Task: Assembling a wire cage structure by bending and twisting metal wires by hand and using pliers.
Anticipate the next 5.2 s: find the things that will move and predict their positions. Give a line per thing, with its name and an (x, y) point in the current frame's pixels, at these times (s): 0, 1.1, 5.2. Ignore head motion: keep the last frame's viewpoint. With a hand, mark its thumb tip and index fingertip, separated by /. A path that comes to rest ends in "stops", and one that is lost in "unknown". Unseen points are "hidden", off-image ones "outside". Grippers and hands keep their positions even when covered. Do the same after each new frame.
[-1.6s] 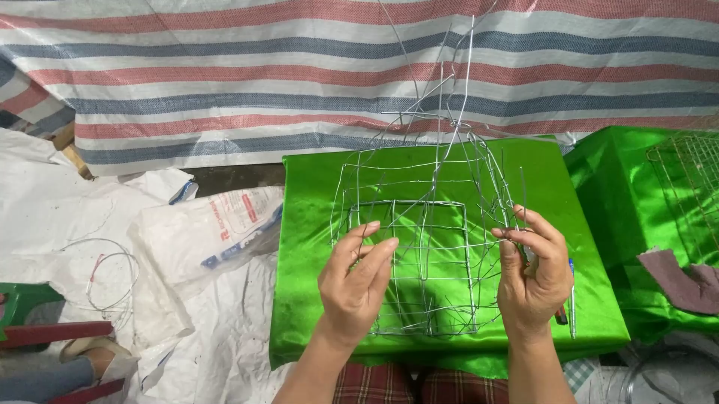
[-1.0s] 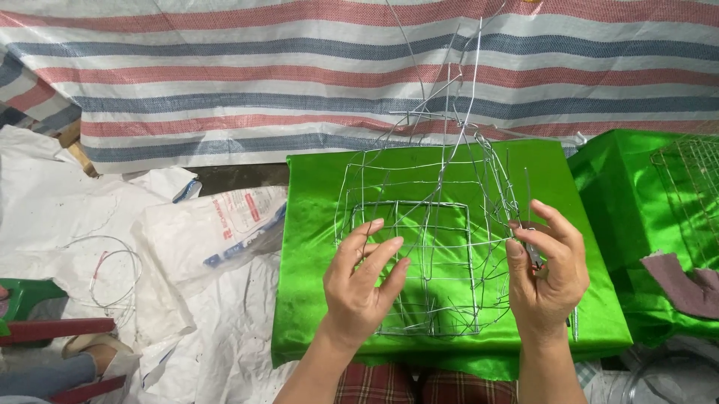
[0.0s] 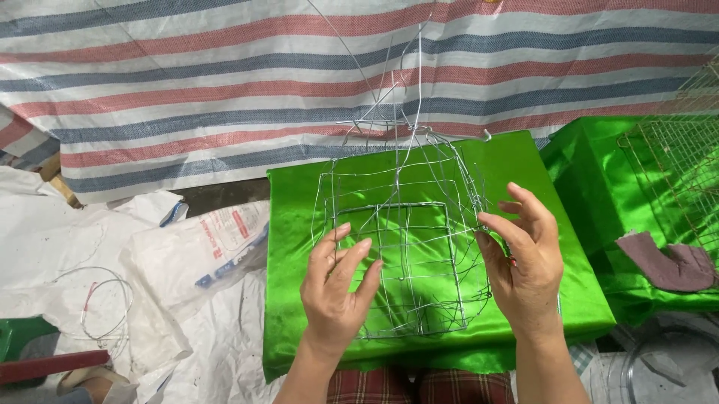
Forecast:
short wire with looped end: (425, 240) (389, 279) (412, 266)
right hand: (481, 232)/(484, 214) (426, 310)/(424, 291) (455, 280)/(454, 267)

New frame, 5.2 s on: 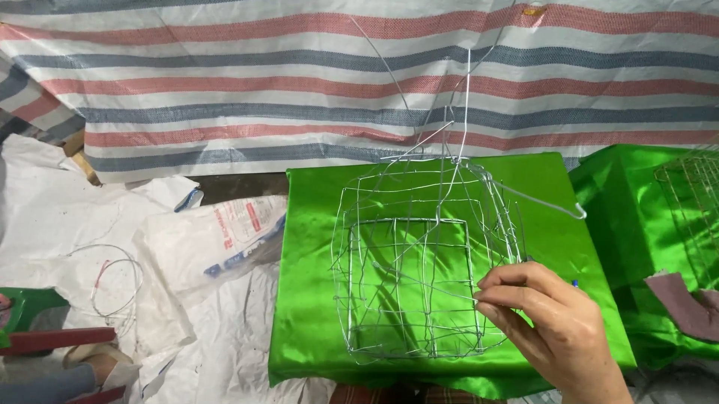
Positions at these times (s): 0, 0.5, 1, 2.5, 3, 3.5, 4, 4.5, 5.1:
short wire with looped end: (436, 288) (432, 289) (445, 287) (444, 291) (442, 291) (453, 284) (440, 289) (436, 285) (445, 287)
right hand: (480, 308)/(481, 295) (477, 313)/(476, 301) (487, 310)/(484, 298) (493, 308)/(488, 296) (494, 309)/(489, 297) (498, 298)/(495, 288) (483, 303)/(480, 293) (482, 305)/(483, 291) (488, 303)/(492, 295)

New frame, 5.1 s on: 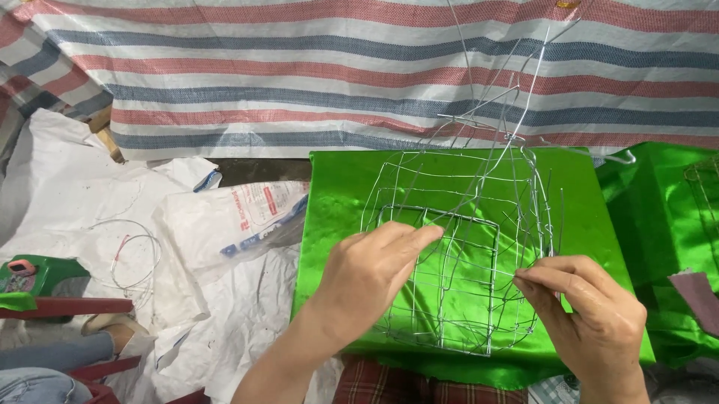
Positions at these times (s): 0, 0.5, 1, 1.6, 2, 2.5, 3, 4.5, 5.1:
short wire with looped end: (477, 263) (468, 255) (469, 260) (477, 251) (482, 243) (482, 243) (487, 244) (523, 250) (509, 242)
left hand: (415, 252)/(438, 230) (421, 231)/(427, 210) (422, 245)/(429, 224) (420, 243)/(429, 208) (415, 242)/(426, 198) (414, 239)/(422, 202) (436, 238)/(438, 219) (468, 241)/(473, 232) (467, 237)/(474, 229)
right hand: (519, 282)/(524, 273) (507, 280)/(515, 271) (514, 280)/(522, 272) (531, 273)/(534, 259) (538, 267)/(541, 253) (539, 268)/(540, 252) (539, 262)/(538, 250) (598, 256)/(575, 246) (512, 253)/(506, 243)

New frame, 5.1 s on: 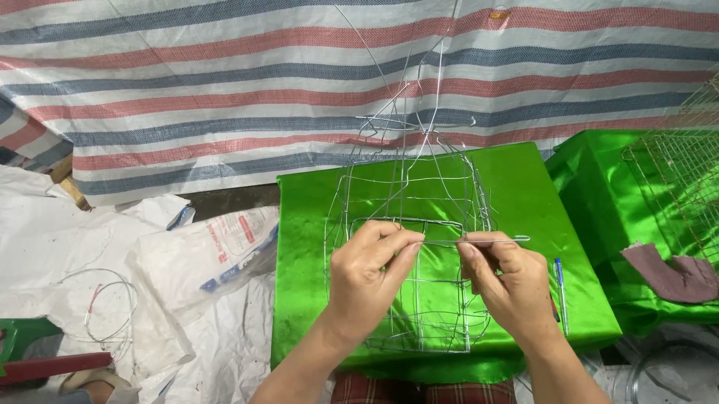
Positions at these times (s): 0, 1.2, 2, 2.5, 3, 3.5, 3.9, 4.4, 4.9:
silver wire cage frame: (410, 241) (410, 241) (413, 245) (411, 243) (405, 244) (410, 243) (409, 244) (407, 245) (412, 225)
short wire with looped end: (458, 241) (455, 238) (450, 239) (440, 236) (430, 235) (434, 232) (434, 232) (433, 233) (433, 226)
left hand: (416, 242)/(421, 234) (418, 247)/(419, 233) (411, 244)/(416, 236) (361, 257)/(362, 243) (358, 247)/(349, 230) (372, 249)/(357, 237) (396, 268)/(385, 263) (405, 265)/(395, 242) (457, 258)/(447, 228)
right hand: (466, 251)/(460, 243) (503, 253)/(504, 244) (496, 229)/(486, 217) (497, 227)/(495, 220) (496, 233)/(499, 225) (496, 231)/(500, 224) (495, 231)/(499, 221) (496, 227)/(507, 213) (496, 218)/(501, 205)

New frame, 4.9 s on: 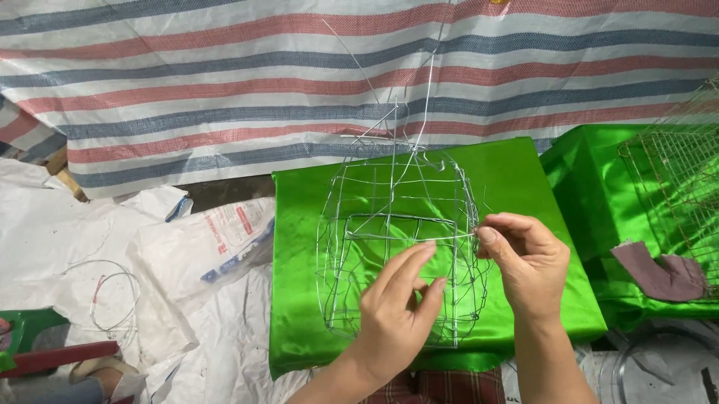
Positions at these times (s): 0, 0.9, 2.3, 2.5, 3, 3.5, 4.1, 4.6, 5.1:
silver wire cage frame: (400, 241) (403, 227) (394, 229) (396, 231) (401, 229) (404, 232) (406, 235) (410, 236) (413, 235)
short wire with looped end: (421, 239) (430, 250) (471, 238) (469, 237) (465, 238) stops
left hand: (442, 279)/(432, 250) (460, 259)/(455, 232) (469, 253)/(460, 228) (466, 246)/(461, 231) (454, 243)/(454, 227) (452, 242)/(451, 228) (456, 245)/(456, 236) (449, 241)/(450, 241) (451, 244)/(443, 250)
right hand: (483, 233)/(488, 220) (486, 257)/(494, 239) (488, 236)/(504, 226) (485, 243)/(504, 230) (498, 247)/(499, 232) (461, 255)/(469, 242) (461, 252)/(466, 244) (466, 249)/(473, 242) (478, 247)/(479, 243)

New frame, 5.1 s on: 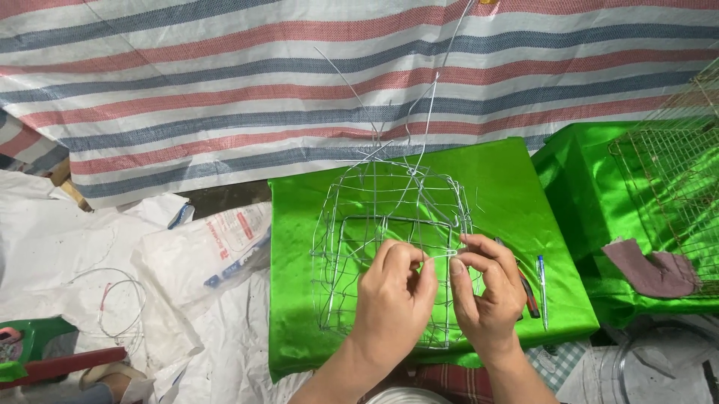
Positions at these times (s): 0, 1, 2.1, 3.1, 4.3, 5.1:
short wire with looped end: (440, 256) (445, 252) (456, 246) (460, 249) (465, 254) (458, 256)
left hand: (430, 260)/(422, 266) (437, 255)/(433, 257) (458, 264)/(447, 249) (462, 264)/(446, 247) (457, 260)/(450, 248) (455, 263)/(456, 243)
right hand: (458, 261)/(459, 257) (456, 262)/(460, 256) (480, 256)/(487, 239) (468, 260)/(471, 254) (477, 261)/(477, 252) (467, 264)/(471, 252)

